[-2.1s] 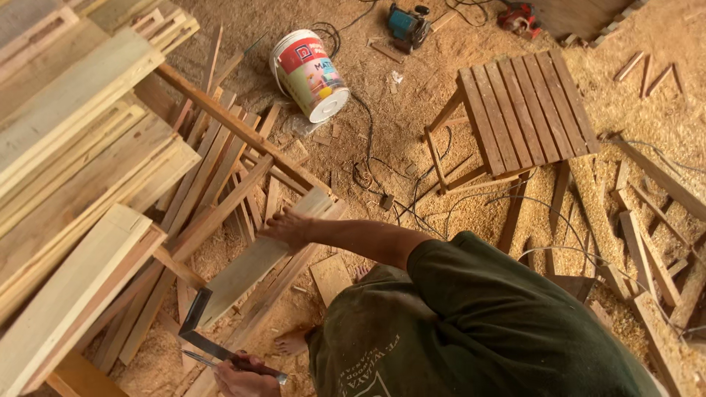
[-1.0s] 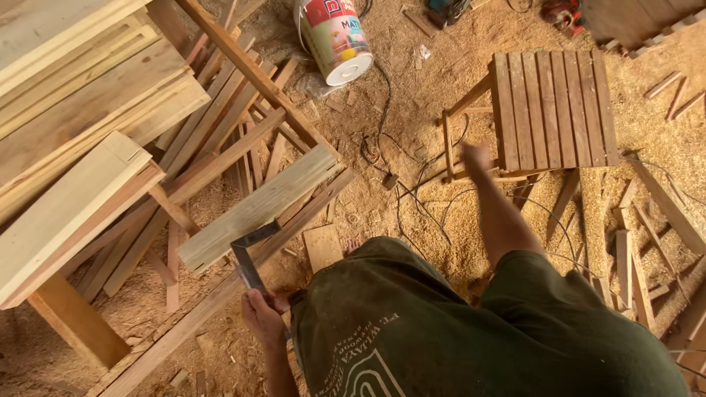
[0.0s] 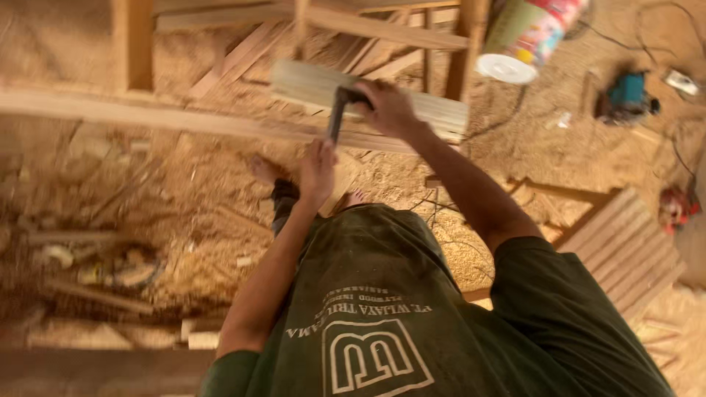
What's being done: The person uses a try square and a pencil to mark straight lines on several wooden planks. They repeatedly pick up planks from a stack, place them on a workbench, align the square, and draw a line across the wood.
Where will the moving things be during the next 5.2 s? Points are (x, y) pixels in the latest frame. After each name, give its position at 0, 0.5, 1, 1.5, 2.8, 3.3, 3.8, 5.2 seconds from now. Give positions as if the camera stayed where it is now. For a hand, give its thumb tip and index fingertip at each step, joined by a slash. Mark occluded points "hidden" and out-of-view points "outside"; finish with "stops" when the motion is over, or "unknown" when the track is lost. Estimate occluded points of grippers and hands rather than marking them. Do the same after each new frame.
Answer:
metal try square with black handle: (336, 114) (314, 86) (303, 96) (311, 92) (313, 79) (303, 87) (408, 82) (394, 183)
dark pencil: (302, 128) (293, 117) (273, 120) (285, 104) hidden hidden hidden hidden
left hand: (327, 142)/(333, 155) (291, 134)/(296, 149) (273, 142)/(274, 153) (282, 116)/(277, 118) (289, 81)/(288, 80) (253, 126)/(254, 125) (376, 161)/(370, 149) (345, 150)/(351, 155)
right hand: (349, 103)/(348, 83) (330, 55)/(321, 37) (336, 61)/(326, 42) (335, 59)/(324, 38) (331, 62)/(324, 42) (329, 60)/(324, 39) (372, 111)/(354, 115) (348, 148)/(349, 130)

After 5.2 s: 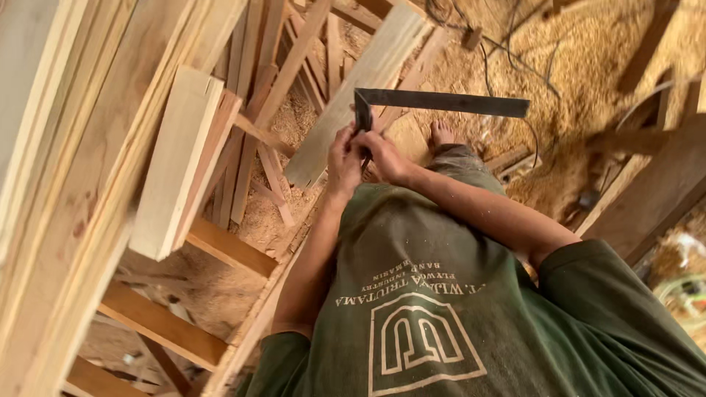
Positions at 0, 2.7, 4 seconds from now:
metal try square with black handle: (414, 99) (399, 63) (397, 59)
dark pencil: hidden (546, 36) (448, 70)
left hand: (357, 137)/(366, 131) (383, 96)/(365, 35) (391, 94)/(363, 42)
right hand: (358, 132)/(345, 121) (509, 12)/(497, 12) (438, 60)/(427, 66)

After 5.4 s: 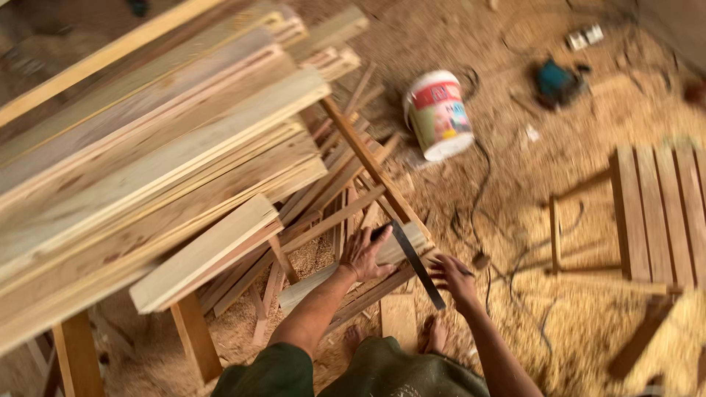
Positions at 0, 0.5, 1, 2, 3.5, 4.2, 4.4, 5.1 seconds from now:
metal try square with black handle: (410, 254) (413, 248) (411, 245) (497, 196) (287, 209) (292, 238) (331, 252) (435, 324)
dark pencil: (459, 268) (508, 253) (570, 233) (541, 190) (305, 196) (316, 219) (373, 230) (480, 373)
left hand: (396, 267)/(390, 223) (394, 262)/(391, 220) (396, 258)/(389, 214) (287, 333)/(284, 334) outside outside outside (283, 319)/(280, 337)
right hand: (447, 256)/(439, 254) (621, 279)/(622, 274) (562, 220)/(583, 201) (527, 199)/(538, 195) (284, 217)/(286, 207) (309, 242)/(309, 230) (358, 247)/(357, 235) (456, 362)/(465, 363)

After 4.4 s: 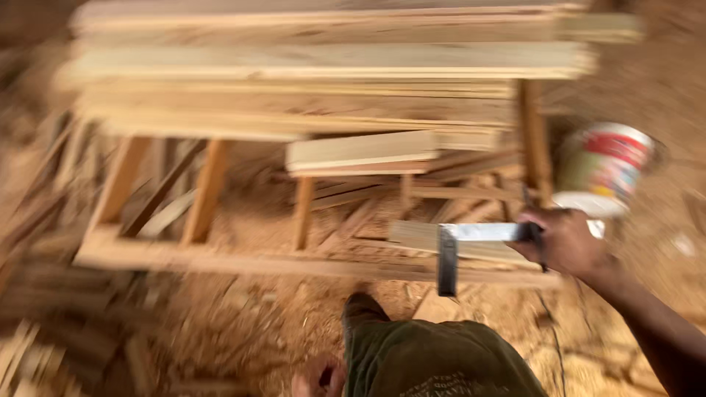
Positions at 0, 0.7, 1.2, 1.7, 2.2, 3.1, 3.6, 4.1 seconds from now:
metal try square with black handle: (477, 232) (549, 356) (555, 367) (545, 296) (589, 345) (505, 362) (448, 292) (397, 286)
dark pencil: (537, 237) outside outside (590, 344) (604, 392) outside (457, 327) (418, 322)
bundle of short pale planks: (463, 243) (463, 243) (463, 243) (463, 243) (476, 256) (439, 213) (417, 169) (384, 180)
left hand: (347, 349)/(341, 363) (381, 259)/(368, 271) (388, 225)/(378, 237) (351, 286)/(344, 297) (447, 270)/(444, 247) (394, 214)/(423, 224) (349, 190)/(361, 155) (338, 188)/(356, 153)
right hand: (508, 242)/(515, 232) outside (560, 395)/outside (562, 322)/(570, 325) (579, 363)/(589, 372) (487, 370)/(483, 390) (442, 308)/(452, 310) (405, 307)/(409, 310)

